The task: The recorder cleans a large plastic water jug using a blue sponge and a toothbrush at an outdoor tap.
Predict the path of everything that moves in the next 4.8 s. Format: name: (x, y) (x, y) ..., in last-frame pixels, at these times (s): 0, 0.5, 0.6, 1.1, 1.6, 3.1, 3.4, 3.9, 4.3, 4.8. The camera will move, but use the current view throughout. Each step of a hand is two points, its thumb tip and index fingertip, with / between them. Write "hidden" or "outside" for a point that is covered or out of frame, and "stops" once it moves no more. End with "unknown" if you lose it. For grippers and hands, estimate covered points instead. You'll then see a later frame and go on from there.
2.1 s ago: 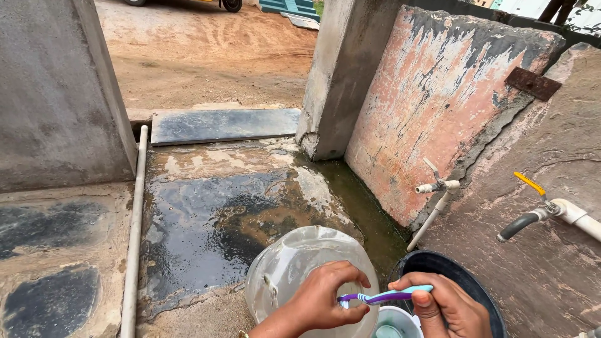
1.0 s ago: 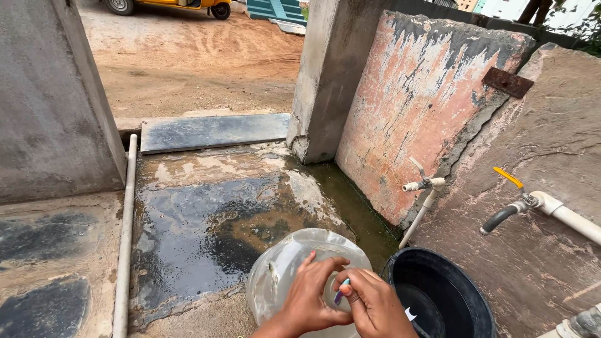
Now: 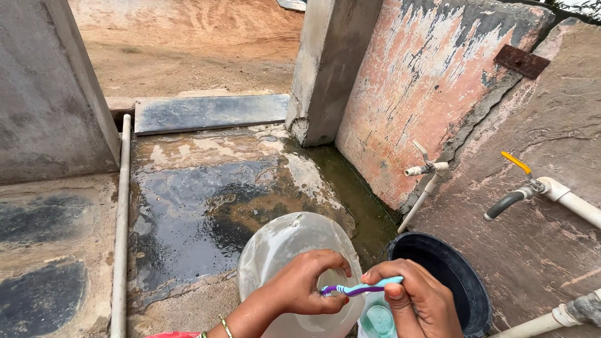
purple and turquoise toothbrush: (362, 288) (336, 289) (330, 288) (342, 274) (327, 282) (335, 287) (335, 287) (331, 289) (329, 285) (326, 285)
left hand: (342, 302)/(344, 276) (336, 308)/(338, 282) (335, 309)/(341, 284) (339, 296)/(339, 250) (347, 317)/(347, 270) (347, 311)/(347, 265) (337, 308)/(344, 274) (335, 327)/(348, 265) (344, 314)/(348, 262) (341, 302)/(342, 268)
right hand: (388, 278)/(376, 281) (343, 283)/(340, 285) (334, 281)/(331, 277) (345, 263)/(341, 270) (334, 274)/(329, 275) (331, 286)/(335, 290) (333, 288)/(337, 291) (328, 289)/(330, 292) (327, 287)/(326, 288) (327, 290)/(324, 287)

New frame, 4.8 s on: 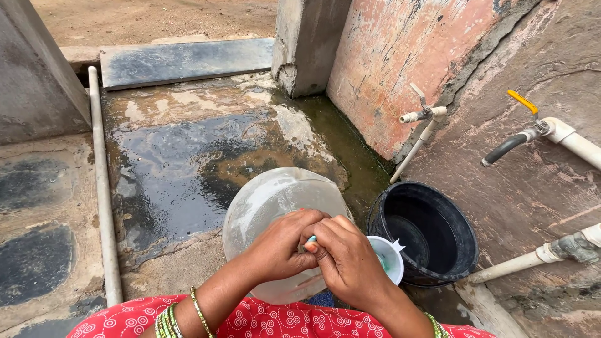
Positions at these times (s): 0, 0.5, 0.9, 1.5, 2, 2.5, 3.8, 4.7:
large clear plastic water jug: (287, 233) (279, 224) (275, 224) stops
purple and turquoise toothbrush: (311, 241) (304, 238) (303, 238) (301, 235) (301, 233) (302, 233) (305, 236) (302, 238)
left hand: (327, 257)/(328, 223) (325, 253)/(322, 222) (322, 254)/(320, 219) (326, 250)/(318, 219) (323, 248)/(320, 216) (323, 250)/(320, 218) (324, 252)/(322, 218) (320, 243)/(321, 222)
right hand: (311, 247)/(309, 244) (303, 242)/(302, 241) (299, 240)/(300, 238) (295, 238)/(299, 236) (298, 235)/(298, 236) (294, 235)/(298, 236) (301, 236)/(301, 234) (300, 237)/(302, 230)

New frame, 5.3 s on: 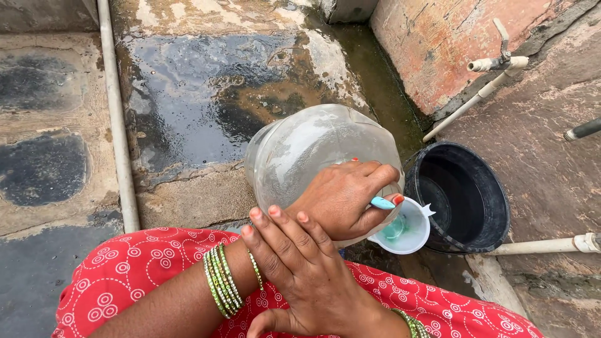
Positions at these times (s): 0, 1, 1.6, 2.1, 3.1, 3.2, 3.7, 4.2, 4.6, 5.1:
purple and turquoise toothbrush: (378, 203) (373, 192) (376, 191) (373, 166) (375, 170) (374, 168) (370, 169) (368, 172) (372, 181) (379, 193)
left hand: (397, 207)/(389, 186) (384, 196)/(386, 180) (387, 196)/(386, 179) (385, 171)/(383, 156) (384, 176)/(387, 161) (383, 175)/(388, 159) (381, 177)/(382, 163) (382, 177)/(380, 162) (389, 190)/(382, 169) (381, 227)/(379, 188)
right hand: (248, 335)/(251, 230) outside outside outside outside outside outside (407, 267)/(404, 243) (378, 185)/(378, 179) (395, 182)/(395, 180)

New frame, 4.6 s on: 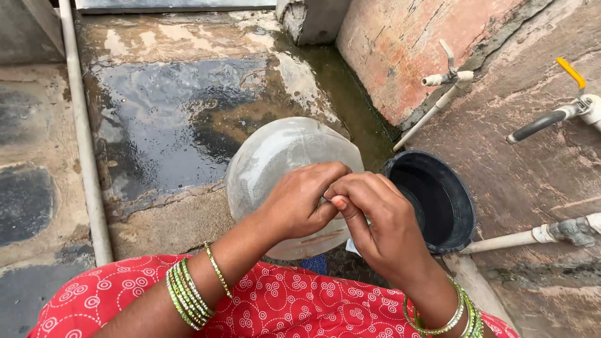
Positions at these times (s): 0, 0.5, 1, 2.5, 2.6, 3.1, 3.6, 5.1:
large clear plastic water jug: (294, 186) (297, 191) (306, 192) (291, 191) (287, 189) (298, 190) (272, 163) (248, 157)
purple and turquoise toothbrush: (332, 194) (336, 207) (343, 214) (348, 192) (369, 192) (363, 191) (449, 126) (309, 257)
left hand: (350, 200)/(343, 180) (347, 238)/(343, 198) (334, 229)/(339, 187) (348, 214)/(347, 184) (343, 212)/(347, 181) (335, 207)/(343, 171) (287, 162)/(268, 114) (70, 69)/(78, 93)
right hand: (334, 199)/(334, 192) (352, 194)/(353, 192) (357, 210)/(351, 200) (362, 184)/(348, 183) (404, 182)/(386, 180) (399, 170)/(379, 179) (527, 143)/(497, 135) (391, 158)/(357, 168)

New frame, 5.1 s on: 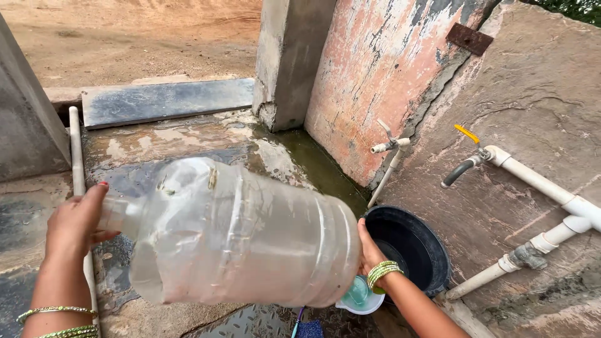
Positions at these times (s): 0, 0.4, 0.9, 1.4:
large clear plastic water jug: (239, 235) (248, 186) (266, 230) (286, 187)
left hand: (100, 185)/(103, 201) (53, 177)/(77, 178) (121, 183)/(120, 200) (104, 178)/(122, 176)
right hand: (363, 220)/(339, 231) (429, 199)/(386, 200) (394, 199)/(373, 203) (453, 189)/(407, 185)

